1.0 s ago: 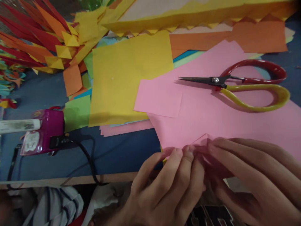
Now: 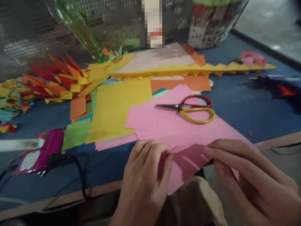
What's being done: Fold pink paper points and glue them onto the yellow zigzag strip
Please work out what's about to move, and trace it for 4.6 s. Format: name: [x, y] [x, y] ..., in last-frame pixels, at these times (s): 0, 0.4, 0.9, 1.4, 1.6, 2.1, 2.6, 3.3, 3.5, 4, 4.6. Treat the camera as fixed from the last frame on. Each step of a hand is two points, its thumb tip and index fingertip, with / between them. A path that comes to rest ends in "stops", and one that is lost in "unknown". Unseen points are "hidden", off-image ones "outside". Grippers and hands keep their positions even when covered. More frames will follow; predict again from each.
folded pink paper point: [186, 149] [234, 157] [298, 133] [288, 141] [294, 142] outside [267, 110] [274, 111] [291, 114] [230, 119] [239, 92]
yellow zigzag paper strip: [193, 70] [193, 70] [181, 68] [177, 59] [175, 56] [205, 92] [196, 87] stops
red and yellow handled scissors: [184, 109] [184, 109] [184, 109] [184, 109] [184, 109] [184, 109] [187, 118] [151, 106] [154, 110] stops
left hand: [165, 153]/[171, 154] [206, 158]/[218, 158] [231, 75]/[232, 61] unknown
right hand: [217, 163]/[204, 155] [222, 159]/[228, 137] outside [300, 142]/outside outside outside [273, 114]/[262, 101] [277, 117]/[290, 92] [288, 123]/outside [296, 87]/[296, 95] [278, 89]/[293, 90]

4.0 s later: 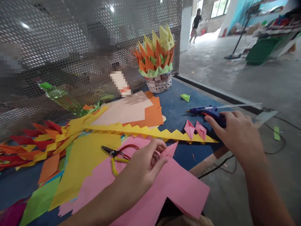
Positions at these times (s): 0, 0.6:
folded pink paper point: [169, 151] [176, 127]
left hand: [169, 156]/[167, 155] [175, 128]/[178, 130]

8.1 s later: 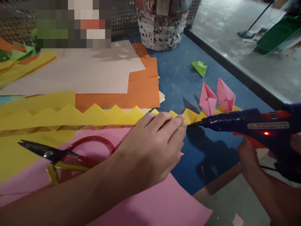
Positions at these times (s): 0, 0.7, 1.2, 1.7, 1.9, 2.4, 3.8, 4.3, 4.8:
folded pink paper point: [182, 154] [182, 154] [182, 154] [182, 154] [166, 166] [216, 158] [185, 124] [183, 124] [183, 121]
yellow zigzag paper strip: [118, 117] [119, 117] [114, 125] [133, 128] [133, 128] [133, 128] [101, 120] stops
blue hot glue gun: hidden hidden [227, 85] [218, 91] stops
left hand: [182, 146]/[186, 125] [180, 142]/[178, 134] [166, 157]/[170, 151] [155, 163]/[155, 150] [155, 161]/[152, 165] [243, 155]/[252, 137] [193, 122]/[192, 118] [193, 123]/[192, 118] [193, 123]/[193, 113]

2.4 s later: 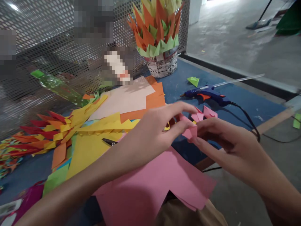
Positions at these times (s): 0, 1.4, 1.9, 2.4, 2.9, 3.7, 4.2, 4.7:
folded pink paper point: [189, 129] [184, 121] [183, 121] [183, 119] stops
yellow zigzag paper strip: [134, 124] [140, 119] [141, 118] [141, 118] [145, 119] stops
left hand: [193, 122]/[200, 115] [188, 118]/[187, 116] [189, 119]/[188, 116] [189, 119]/[188, 113] [183, 142]/[184, 129] [184, 140]/[185, 131] [188, 139]/[187, 127] [184, 139]/[184, 130]
right hand: [191, 140]/[191, 135] [205, 141]/[191, 132] [206, 142]/[188, 132] [207, 138]/[187, 129] [208, 140]/[194, 127] [216, 139]/[198, 130] stops

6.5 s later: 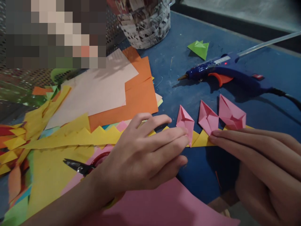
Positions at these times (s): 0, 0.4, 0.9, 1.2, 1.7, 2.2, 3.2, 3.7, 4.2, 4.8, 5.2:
folded pink paper point: [185, 123] [185, 123] [186, 123] [186, 123] [186, 123] [185, 124] [185, 119] [190, 116] stops
yellow zigzag paper strip: [115, 136] [118, 136] [118, 136] [118, 136] [117, 135] [116, 135] [122, 129] [135, 123] [132, 134] stops
left hand: [186, 157]/[188, 141] [184, 156]/[187, 142] [183, 154]/[189, 140] [185, 154]/[189, 140] [181, 153]/[188, 140] [177, 146]/[186, 138] [197, 162]/[195, 143] outside/[69, 210] outside/[72, 209] outside outside
right hand: [241, 154]/[213, 144] [243, 155]/[211, 143] [245, 152]/[212, 144] [242, 152]/[211, 145] [240, 151]/[210, 144] [237, 157]/[211, 142] [259, 158]/[231, 141] [257, 163]/[238, 142] [209, 223]/outside outside outside

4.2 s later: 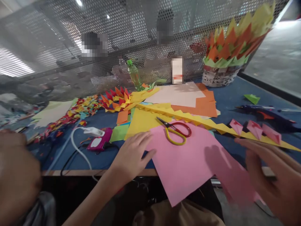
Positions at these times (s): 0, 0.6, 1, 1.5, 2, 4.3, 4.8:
small pink paper rectangle: hidden [149, 147] [146, 144] [187, 164] [190, 158] [191, 153] [192, 154]
left hand: [154, 148]/[154, 137] [151, 171]/[154, 161] [144, 153]/[146, 152] [181, 167]/[182, 165] [182, 157]/[187, 154] [187, 173]/[190, 156] [184, 170]/[188, 157]
right hand: [245, 156]/[238, 140] [182, 164]/[173, 156] [176, 157]/[172, 147] [198, 171]/[188, 159] [203, 166]/[195, 156] unknown

